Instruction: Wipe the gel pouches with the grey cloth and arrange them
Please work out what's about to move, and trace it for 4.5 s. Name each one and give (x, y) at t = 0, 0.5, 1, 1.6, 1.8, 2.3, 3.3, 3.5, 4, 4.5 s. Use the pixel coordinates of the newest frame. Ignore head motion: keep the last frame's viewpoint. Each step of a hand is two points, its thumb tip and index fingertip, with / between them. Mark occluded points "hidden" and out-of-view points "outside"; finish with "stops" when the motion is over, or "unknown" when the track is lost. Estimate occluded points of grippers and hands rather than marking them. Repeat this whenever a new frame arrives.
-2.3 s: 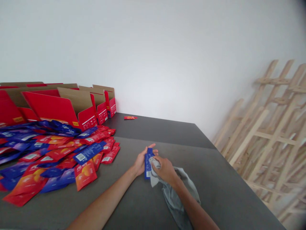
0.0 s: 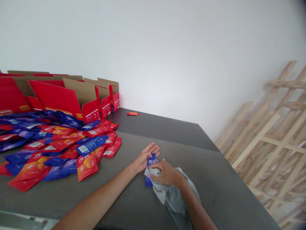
grey cloth: (175, 195) (176, 195) (176, 196) (175, 194) (175, 195) (174, 192) (177, 176) (177, 175) (176, 175) (175, 183)
blue gel pouch: (151, 170) (149, 168) (145, 161) (134, 154) (121, 150) (111, 155) stops
red gel pouch: (133, 114) (133, 114) (133, 114) (133, 114) (133, 114) (133, 114) (133, 114) (134, 113) (135, 115) (147, 119)
left hand: (152, 159)/(155, 143) (151, 157)/(153, 143) (145, 150)/(148, 142) (139, 164)/(145, 156) (125, 156)/(135, 150) (126, 145)/(131, 144) (131, 117)/(129, 116) (132, 117)/(132, 113) (135, 117)/(133, 114) (146, 123)/(147, 119)
right hand: (151, 174)/(148, 172) (152, 169)/(150, 167) (153, 168)/(152, 168) (154, 166)/(152, 161) (154, 166)/(152, 162) (153, 166)/(152, 160) (153, 169)/(152, 167) (153, 169)/(152, 167) (153, 170)/(151, 168) (157, 157)/(155, 157)

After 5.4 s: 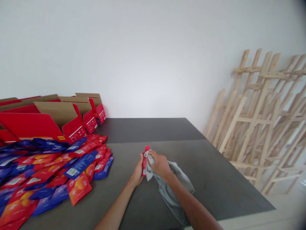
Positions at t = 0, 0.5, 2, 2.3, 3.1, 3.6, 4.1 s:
left hand: (143, 153)/(153, 152) (146, 154)/(155, 154) (151, 156)/(152, 152) (148, 153)/(151, 154) (145, 151)/(152, 149) (144, 150)/(150, 149) (139, 149)/(146, 146)
right hand: (149, 161)/(146, 156) (151, 159)/(149, 154) (160, 148)/(160, 147) (152, 158)/(150, 154) (150, 166)/(145, 164) (153, 158)/(150, 155) (157, 204)/(151, 186)

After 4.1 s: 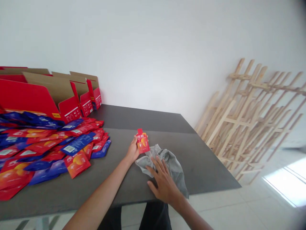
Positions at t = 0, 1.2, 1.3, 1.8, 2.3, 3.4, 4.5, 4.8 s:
grey cloth: (165, 166) (201, 162) stops
red gel pouch: (142, 142) (141, 145) (143, 146) (133, 169) (113, 171) hidden (112, 175) (130, 169)
left hand: (137, 135)/(143, 134) (135, 137)/(142, 136) (137, 139)/(143, 137) (128, 158)/(135, 154) (115, 163)/(116, 158) (80, 158)/(76, 149) (115, 182)/(106, 165) (129, 184)/(123, 164)
right hand: (151, 181)/(147, 166) (197, 166)/(194, 157) (191, 169)/(188, 160) (181, 185)/(179, 174) (154, 186)/(155, 174) (156, 188)/(154, 177) (115, 180)/(121, 163) (134, 169)/(133, 162)

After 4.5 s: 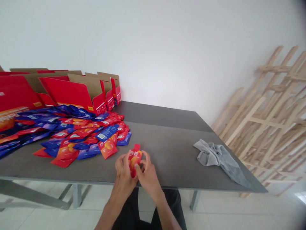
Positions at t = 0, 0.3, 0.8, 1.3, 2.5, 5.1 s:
red gel pouch: (134, 160) (149, 158) (166, 156) (165, 155) (166, 158) (167, 159)
red gel pouch: (108, 148) (108, 148) (109, 148) (113, 149) (155, 156) (156, 156)
red gel pouch: (66, 149) (66, 149) (66, 149) (66, 149) (66, 149) (60, 156)
left hand: (137, 166)/(130, 151) (148, 170)/(143, 152) (115, 152)/(109, 145) (117, 153)/(112, 145) (156, 166)/(158, 157) (47, 159)/(47, 160)
right hand: (137, 165)/(141, 151) (152, 158)/(151, 152) (169, 155)/(167, 153) (166, 159)/(165, 152) (164, 167)/(164, 154) (165, 168)/(164, 155)

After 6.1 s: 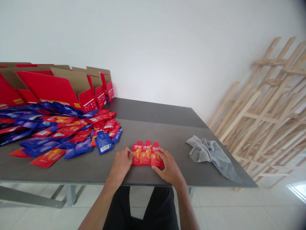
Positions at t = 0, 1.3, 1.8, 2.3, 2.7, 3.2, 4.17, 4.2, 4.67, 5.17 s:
red gel pouch: (49, 158) (51, 157) (69, 159) (87, 161) (120, 154) (126, 152) stops
left hand: (132, 153)/(132, 155) (57, 152)/(32, 154) unknown

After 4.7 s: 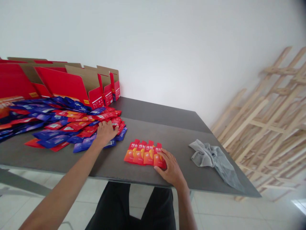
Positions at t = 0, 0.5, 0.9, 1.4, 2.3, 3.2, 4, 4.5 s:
red gel pouch: hidden (110, 116) (144, 134) (178, 159) (168, 158) stops
left hand: (117, 127)/(110, 124) (111, 116)/(111, 124) (134, 136)/(137, 145) (164, 166)/(164, 156) (161, 168)/(162, 155) (166, 175)/(169, 161) (167, 177)/(170, 166) (164, 175)/(170, 164)
right hand: (157, 167)/(158, 153) (157, 167)/(157, 154) (170, 156)/(168, 147) (181, 157)/(180, 153) (170, 156)/(171, 154) (173, 152)/(177, 155) (136, 132)/(134, 133) (116, 128)/(124, 130)

